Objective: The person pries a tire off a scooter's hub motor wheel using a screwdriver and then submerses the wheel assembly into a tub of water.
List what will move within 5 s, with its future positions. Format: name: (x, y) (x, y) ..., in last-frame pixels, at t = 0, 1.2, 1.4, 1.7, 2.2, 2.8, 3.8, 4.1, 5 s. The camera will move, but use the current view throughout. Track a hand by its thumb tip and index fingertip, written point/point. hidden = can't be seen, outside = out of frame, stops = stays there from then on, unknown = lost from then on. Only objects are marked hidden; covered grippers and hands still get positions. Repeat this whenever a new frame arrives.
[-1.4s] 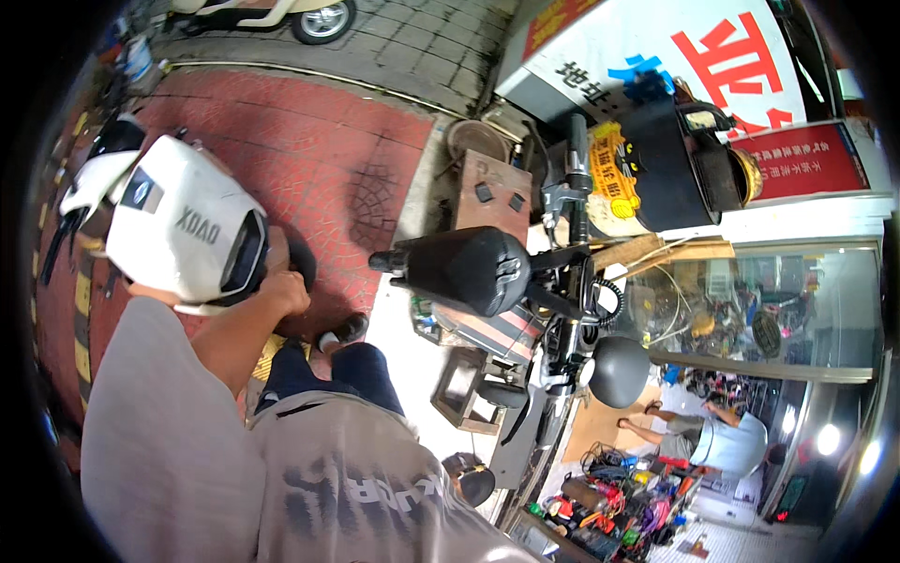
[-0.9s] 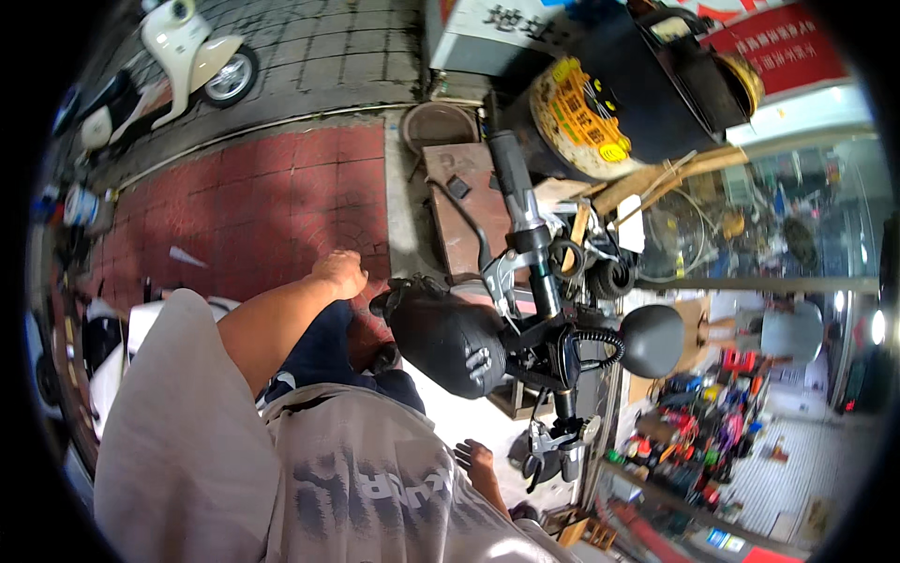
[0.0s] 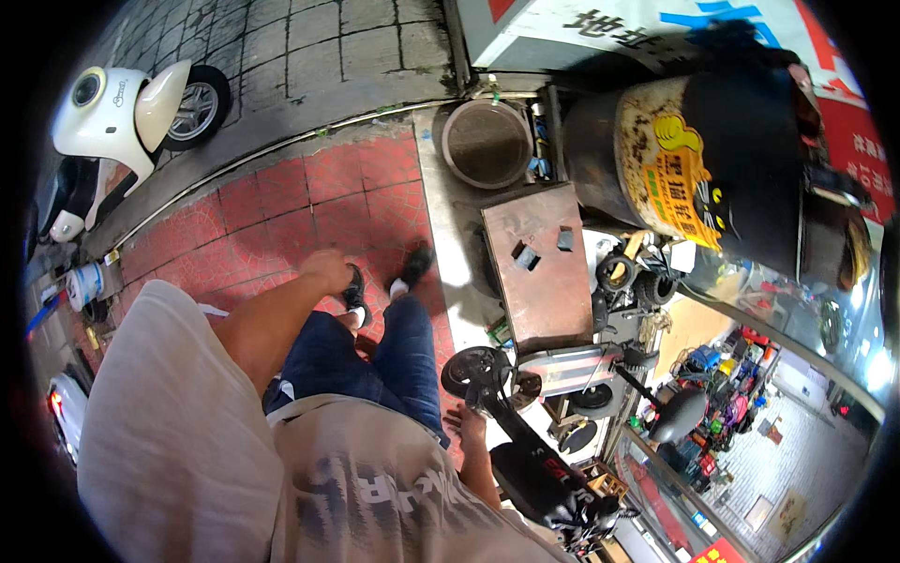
round brown plastic basin: (487, 144) (472, 149) (448, 155) (366, 163) (250, 193) (206, 272) (357, 489) (396, 540) (528, 528)
left hand: (348, 268)/(338, 264) (438, 156)/(431, 156) (410, 193)/(415, 193) (357, 227)/(356, 224) (250, 249)/(254, 252) (232, 341)/(243, 343) (434, 455)/(420, 446) (455, 505)/(452, 493) (527, 507)/(527, 499)
right hand: (462, 406)/(457, 405) (524, 154)/(529, 169) (499, 139)/(511, 150) (386, 123)/(403, 119) (259, 132)/(265, 128) (206, 178)/(208, 179) (293, 469)/(295, 463) (340, 524)/(341, 520) (485, 538)/(487, 534)

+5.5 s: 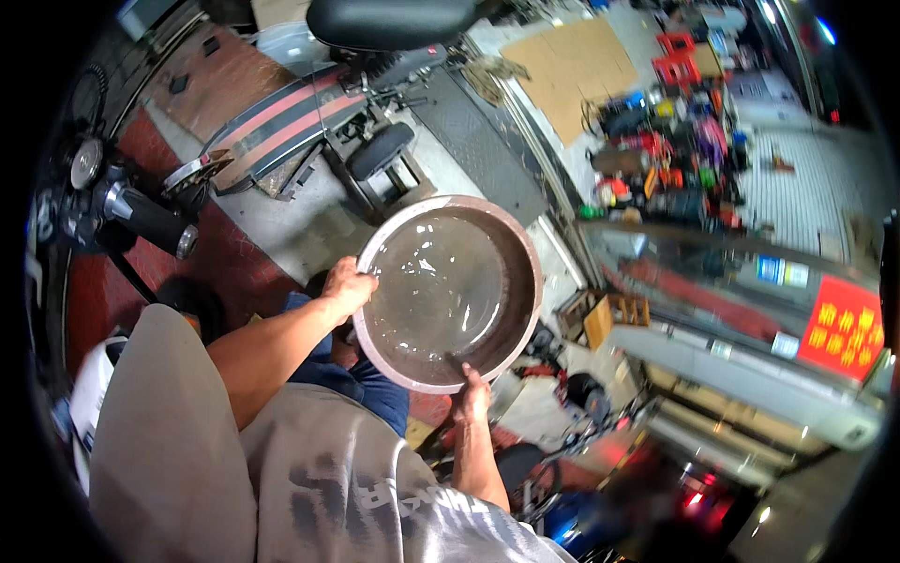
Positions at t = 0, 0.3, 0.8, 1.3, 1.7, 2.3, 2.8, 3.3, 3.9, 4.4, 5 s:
round brown plastic basin: (447, 294) (444, 234) (415, 211) (358, 219) (351, 231) (371, 242) (393, 191) (393, 188) stops
scooter hub motor wheel with tire and brake disc: (381, 151) (381, 151) (390, 142) (399, 134) (385, 150) (385, 118) (395, 117) (394, 152) (401, 160) stops
left hand: (370, 283)/(370, 276) (374, 257)/(375, 250) (371, 265)/(366, 259) (363, 287)/(358, 290) (348, 293)/(345, 292) (371, 287)/(364, 288) (386, 238)/(378, 236) (388, 226)/(385, 225) (373, 162)/(356, 163) (377, 140)/(361, 145) (370, 138)/(358, 144)
right hand: (465, 367)/(465, 357) (527, 277)/(506, 283) (496, 130)/(493, 131) (405, 143)/(385, 122) (392, 136)/(380, 111) (408, 80)/(386, 81) (412, 81)/(394, 82) (399, 129)/(383, 115) (403, 145)/(388, 121) (404, 108)/(390, 107) (334, 116)/(324, 112)

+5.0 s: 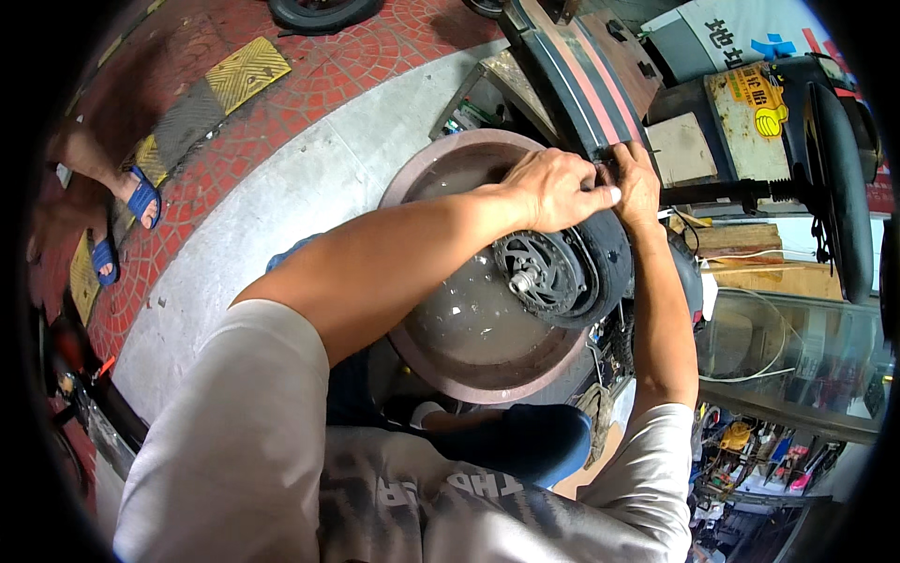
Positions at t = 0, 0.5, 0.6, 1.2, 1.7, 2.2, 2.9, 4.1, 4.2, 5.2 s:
metal tire lever: (607, 166) (727, 308) (707, 343) (650, 307) (616, 299) (631, 339) (646, 362) (612, 363) (613, 365) (603, 361)
left hand: (615, 198)/(580, 191) (613, 179)/(571, 181) (609, 177)/(571, 180) (595, 179)/(568, 180) (603, 178)/(569, 180) (574, 180)/(553, 191) (588, 187)/(558, 182) (523, 146)/(529, 170) (524, 145)/(529, 169) (538, 156)/(521, 168)
right hand: (605, 167)/(613, 151) (790, 391)/(759, 358) (778, 461)/(742, 419) (751, 409)/(703, 370) (627, 348)/(621, 346) (703, 429)/(644, 410) (714, 440)/(665, 423) (638, 424)/(590, 402) (637, 423)/(589, 400) (608, 362)/(579, 360)

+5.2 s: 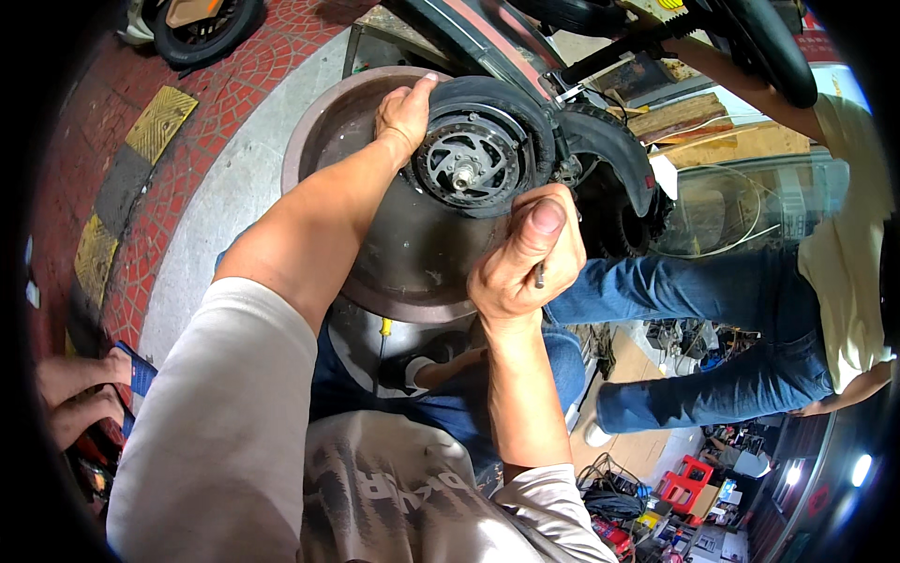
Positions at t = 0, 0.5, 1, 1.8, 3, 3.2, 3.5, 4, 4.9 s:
metal tire lever: (543, 218) (491, 200) (482, 186) (547, 195) (589, 185) (603, 181) (580, 169) (501, 171) (433, 124)
left hand: (429, 76)/(422, 97) (422, 80)/(414, 95) (453, 90)/(422, 98) (496, 109)/(453, 81) (509, 108)/(474, 74) (511, 107)/(476, 72) (507, 103)/(474, 73) (507, 96)/(465, 74) (486, 112)/(445, 70)
right hand: (531, 197)/(512, 219) (459, 176)/(473, 199) (454, 136)/(467, 157) (544, 194)/(514, 209) (591, 186)/(570, 157) (603, 171)/(575, 150) (585, 162)/(559, 146) (472, 185)/(479, 166) (374, 121)/(402, 132)

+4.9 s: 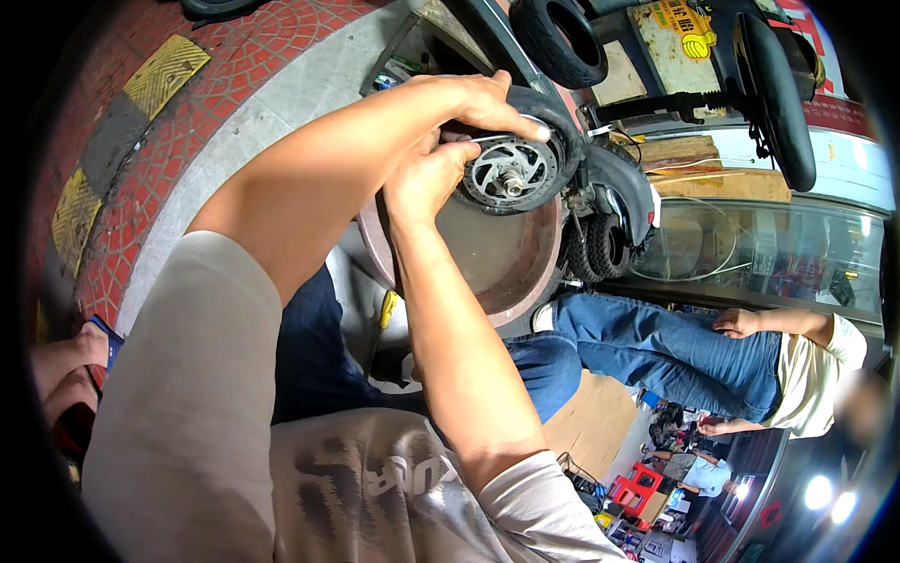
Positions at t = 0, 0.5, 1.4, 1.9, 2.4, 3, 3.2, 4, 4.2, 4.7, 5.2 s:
metal tire lever: (485, 139) (466, 141) (429, 129) (436, 126) (428, 146) (426, 144) (428, 148) (432, 147) (428, 147) (442, 127) (502, 132)
left hand: (537, 139)/(493, 82) (485, 155)/(494, 77) (483, 140)/(489, 100) (496, 135)/(485, 128) (506, 143)/(474, 127) (506, 139)/(496, 121) (502, 138)/(494, 115) (502, 137)/(493, 116) (498, 136)/(495, 113) (513, 132)/(494, 99) (505, 151)/(493, 84)
right hand: (429, 124)/(451, 140) (427, 128)/(447, 144) (593, 186)/(566, 175) (566, 198)/(535, 168) (569, 199)/(538, 168) (575, 197)/(537, 165) (567, 197)/(538, 166) (556, 184)/(532, 171) (555, 184)/(528, 185) (563, 179)/(531, 168) (540, 189)/(522, 183)

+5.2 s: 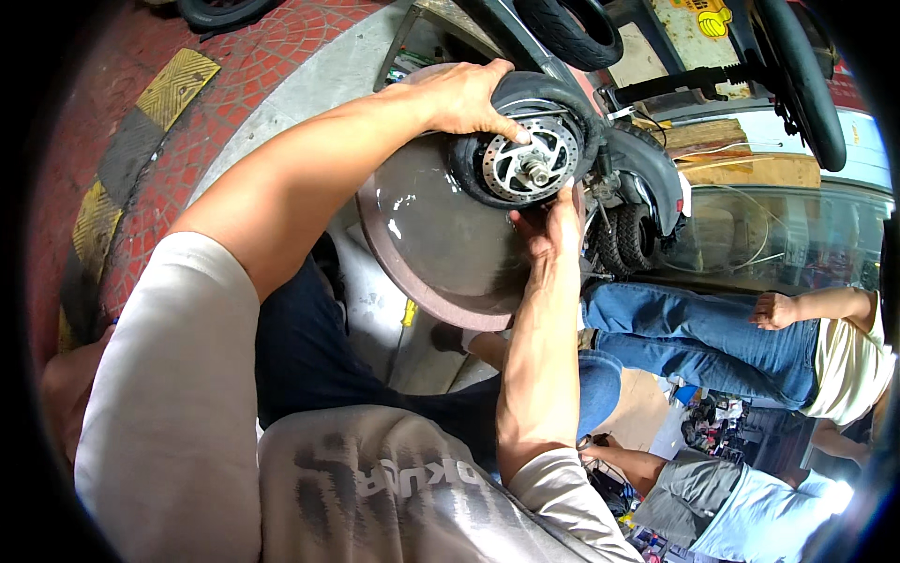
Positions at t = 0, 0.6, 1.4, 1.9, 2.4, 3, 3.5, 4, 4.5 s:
metal tire lever: (517, 118) (537, 111) (533, 111) (531, 111) (530, 101) (534, 110) (534, 106) (531, 111) (538, 122)
long yellow-handled screwdriver: (404, 334) (404, 334) (404, 334) (393, 357) (637, 300) (674, 214) (691, 239) (703, 197) (692, 176)
left hand: (522, 138)/(505, 70) (528, 121)/(497, 64) (520, 107)/(486, 63) (526, 118)/(489, 71) (521, 110)/(486, 58) (522, 115)/(489, 71) (521, 114)/(489, 68) (517, 117)/(488, 65) (521, 134)/(492, 69)
right hand: (563, 178)/(544, 173) (527, 247)/(540, 242) (501, 278)/(497, 277) (413, 283)/(427, 279) (696, 272)/(680, 274) (768, 304)/(754, 290) (776, 399)/(773, 329) (819, 280)/(811, 252) (800, 209)/(784, 200)

